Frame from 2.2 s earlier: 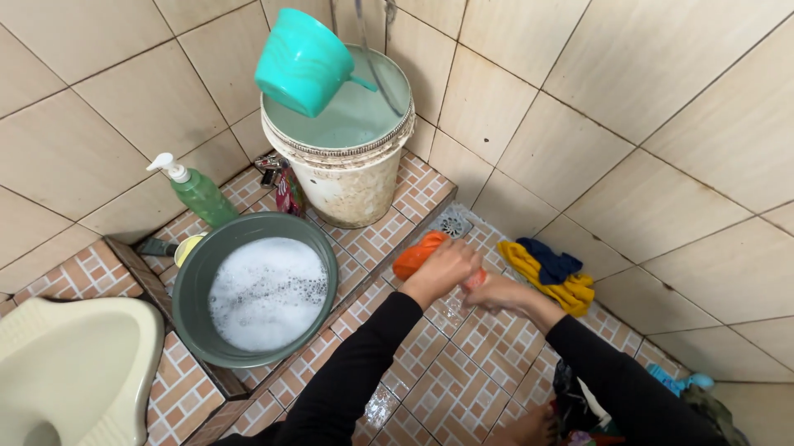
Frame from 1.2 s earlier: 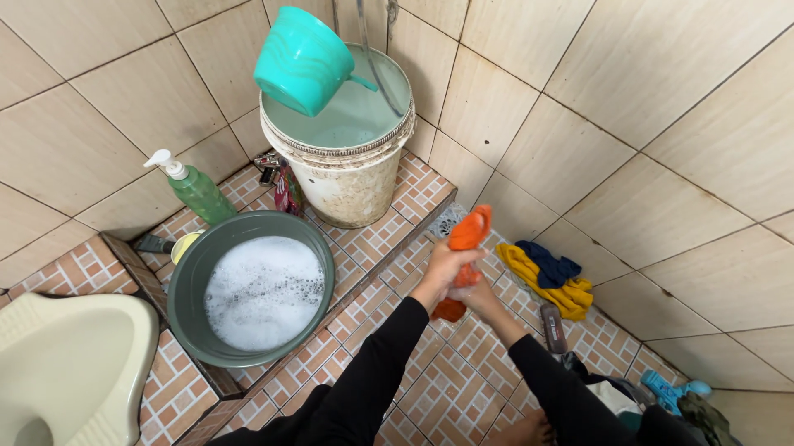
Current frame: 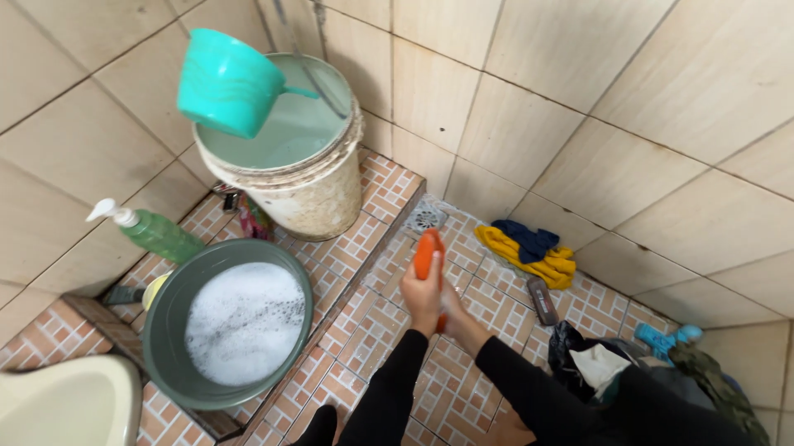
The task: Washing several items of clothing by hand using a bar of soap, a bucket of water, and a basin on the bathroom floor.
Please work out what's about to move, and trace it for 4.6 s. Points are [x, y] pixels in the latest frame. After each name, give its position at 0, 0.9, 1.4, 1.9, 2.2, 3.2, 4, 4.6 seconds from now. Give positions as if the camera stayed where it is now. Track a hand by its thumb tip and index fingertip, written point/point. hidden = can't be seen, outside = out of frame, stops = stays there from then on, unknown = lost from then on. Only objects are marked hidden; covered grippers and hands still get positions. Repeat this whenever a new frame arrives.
orange garment: [428, 260] [523, 281] [510, 273] stops
dark green camouflage shorts: [715, 384] [715, 384] [715, 384] [715, 384] [713, 379] [474, 270] [407, 282] [410, 223]
left hand: [437, 255]/[431, 258] [422, 262]/[426, 261] [411, 245]/[412, 243] [409, 255]/[412, 255] [406, 255]/[411, 256] [443, 217]/[445, 193] [437, 249]/[428, 236] [414, 194]/[416, 167]
right hand: [434, 270]/[419, 278] [549, 266]/[560, 267] [765, 330]/[747, 328] [701, 418]/[715, 405] [714, 404]/[719, 399] [526, 221]/[518, 189] [478, 204]/[478, 191] [445, 235]/[433, 226]

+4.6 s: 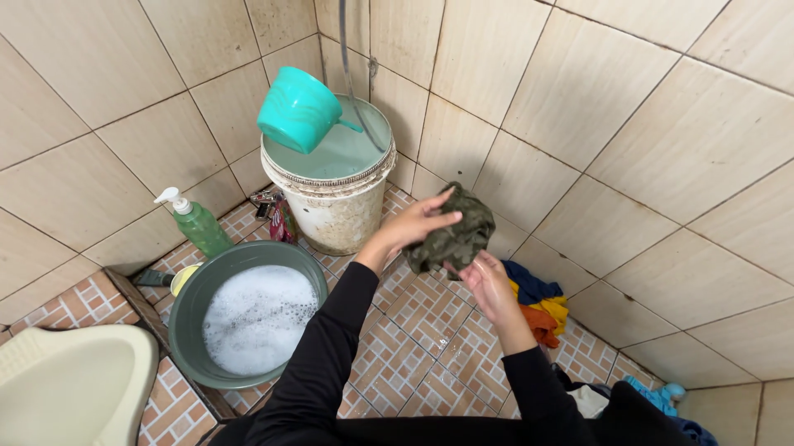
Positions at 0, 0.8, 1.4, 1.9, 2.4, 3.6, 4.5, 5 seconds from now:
dark green camouflage shorts: [452, 232] [431, 256] [234, 275] [216, 304] [241, 312] [240, 298] [248, 315] [256, 311]
left hand: [456, 211]/[457, 192] [442, 190]/[431, 179] [224, 262]/[225, 254] [252, 328]/[249, 315] [273, 348]/[250, 314] [261, 301]/[245, 279] [273, 327]/[260, 307] [277, 344]/[279, 345]
right hand: [472, 254]/[461, 246] [466, 237]/[478, 201] [285, 247]/[280, 235] [268, 322]/[261, 308] [263, 340]/[268, 302] [285, 287]/[273, 271] [285, 316]/[269, 296] [307, 323]/[308, 321]

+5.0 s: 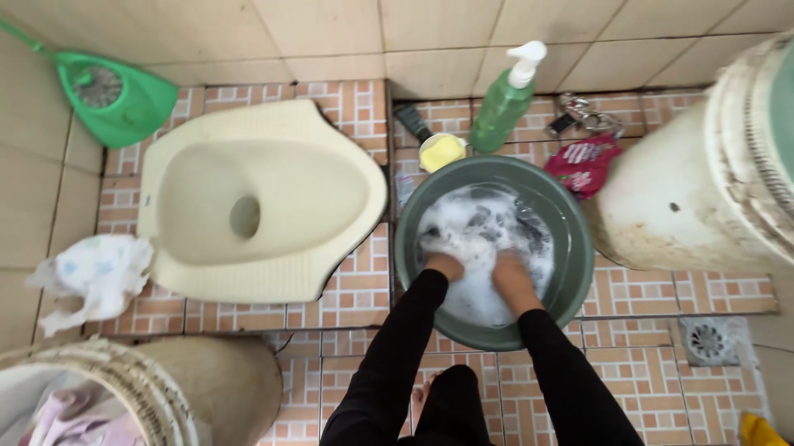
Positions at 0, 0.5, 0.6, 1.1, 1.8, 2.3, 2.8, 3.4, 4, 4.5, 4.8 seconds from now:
dark green camouflage shorts: [481, 232] [534, 209] [545, 204] [481, 234] [525, 232] [568, 233] [609, 271] outside [665, 423] stops
left hand: [463, 264]/[460, 261] [494, 192]/[523, 156] [494, 187]/[532, 139] [456, 267]/[474, 246] [485, 207]/[500, 193] [532, 189]/[540, 168] [569, 204]/[586, 184] [673, 391]/[677, 399] outside/[615, 402] [578, 438]/[606, 400] [578, 435]/[602, 391]
right hand: [501, 268]/[501, 264] [571, 203]/[565, 185] [581, 198]/[577, 175] [490, 274]/[481, 241] [555, 232]/[552, 219] [610, 230]/[618, 210] [657, 293]/[658, 275] outside outside outside outside

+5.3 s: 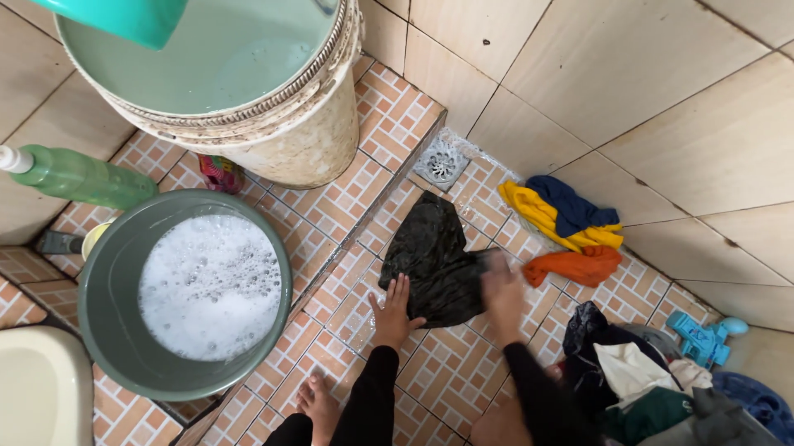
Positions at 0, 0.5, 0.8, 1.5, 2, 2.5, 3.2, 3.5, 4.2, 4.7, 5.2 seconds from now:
scrub brush: [496, 265] [461, 255] [504, 228] [405, 260] [391, 259] [527, 227] [524, 257] [524, 257] [524, 257] [419, 278] [415, 288]
left hand: [425, 322]/[404, 276] [428, 322]/[398, 274] [429, 316]/[397, 272] [423, 299]/[385, 268] [422, 300]/[382, 269] [400, 266]/[393, 260] [452, 260]/[460, 244] [382, 226]/[393, 214] [409, 318]/[415, 308] [421, 318]/[397, 268] [418, 317]/[397, 271]
right hand: [483, 278]/[490, 261] [461, 272]/[462, 254] [489, 243]/[490, 228] [416, 265]/[413, 255] [402, 267]/[389, 255] [519, 237]/[530, 212] [480, 263]/[457, 213] [493, 257]/[496, 244] [505, 282]/[499, 264] [420, 287]/[424, 261] [422, 292]/[423, 277]

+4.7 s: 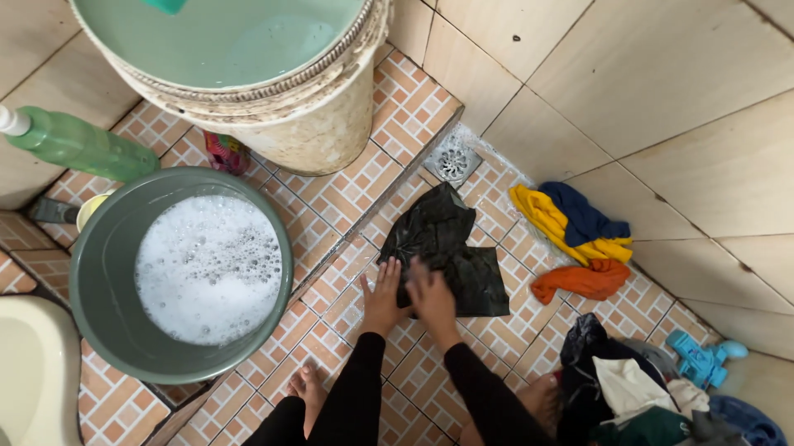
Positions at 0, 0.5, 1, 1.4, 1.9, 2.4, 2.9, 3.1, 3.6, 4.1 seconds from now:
dark green camouflage shorts: [444, 256] [444, 256] [444, 256] [444, 256] [444, 256] [444, 256] [432, 240] [440, 250] [440, 212] [478, 191]
scrub brush: [418, 271] [413, 281] [453, 247] [410, 243] [399, 216] [443, 183] [499, 244] [505, 254] [521, 278] [521, 278]
left hand: [416, 312]/[396, 260] [412, 310]/[395, 262] [417, 312]/[394, 260] [413, 313]/[390, 267] [410, 313]/[386, 268] [411, 313]/[386, 269] [403, 268]/[396, 259] [441, 242]/[427, 234] [441, 251]/[447, 177] [523, 296]/[557, 200]
right hand: [418, 281]/[424, 255] [419, 286]/[421, 271] [448, 256]/[452, 241] [419, 251]/[416, 235] [402, 234]/[391, 221] [434, 202]/[436, 183] [496, 251]/[505, 228] [483, 234]/[487, 223] [509, 205]/[496, 195] [505, 325]/[554, 243]

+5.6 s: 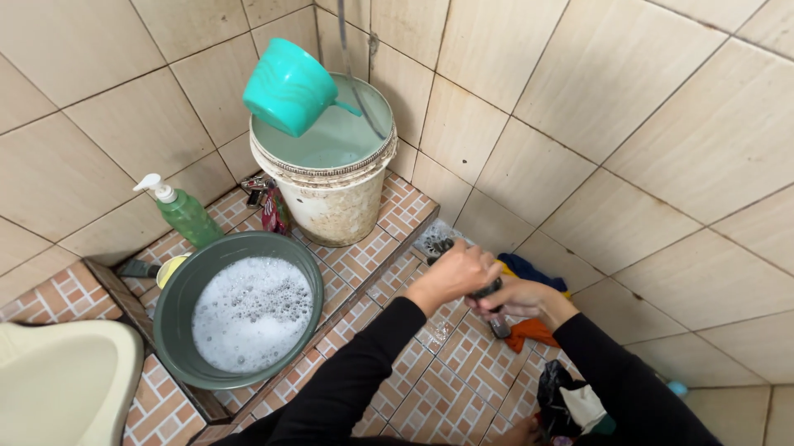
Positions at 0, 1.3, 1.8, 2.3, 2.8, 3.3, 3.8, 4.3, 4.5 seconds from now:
dark green camouflage shorts: [478, 282] [439, 299] [488, 281] [530, 291] [573, 298] [573, 298] [573, 298] hidden hidden
maroon, navy and white striped garment: hidden hidden hidden outside outside outside outside outside [698, 313]
left hand: [479, 273]/[480, 268] [449, 304]/[446, 301] [448, 294]/[438, 258] [444, 278]/[436, 249] [528, 272]/[530, 248] [677, 376]/[682, 358] [724, 418]/[750, 397] [671, 301]/[668, 273] [593, 257]/[588, 233]
right hand: [484, 305]/[467, 300] [450, 276]/[453, 276] [501, 297]/[501, 275] [538, 304]/[542, 282] [746, 390]/[748, 367] outside outside [693, 311]/[700, 284] [642, 260]/[635, 237]

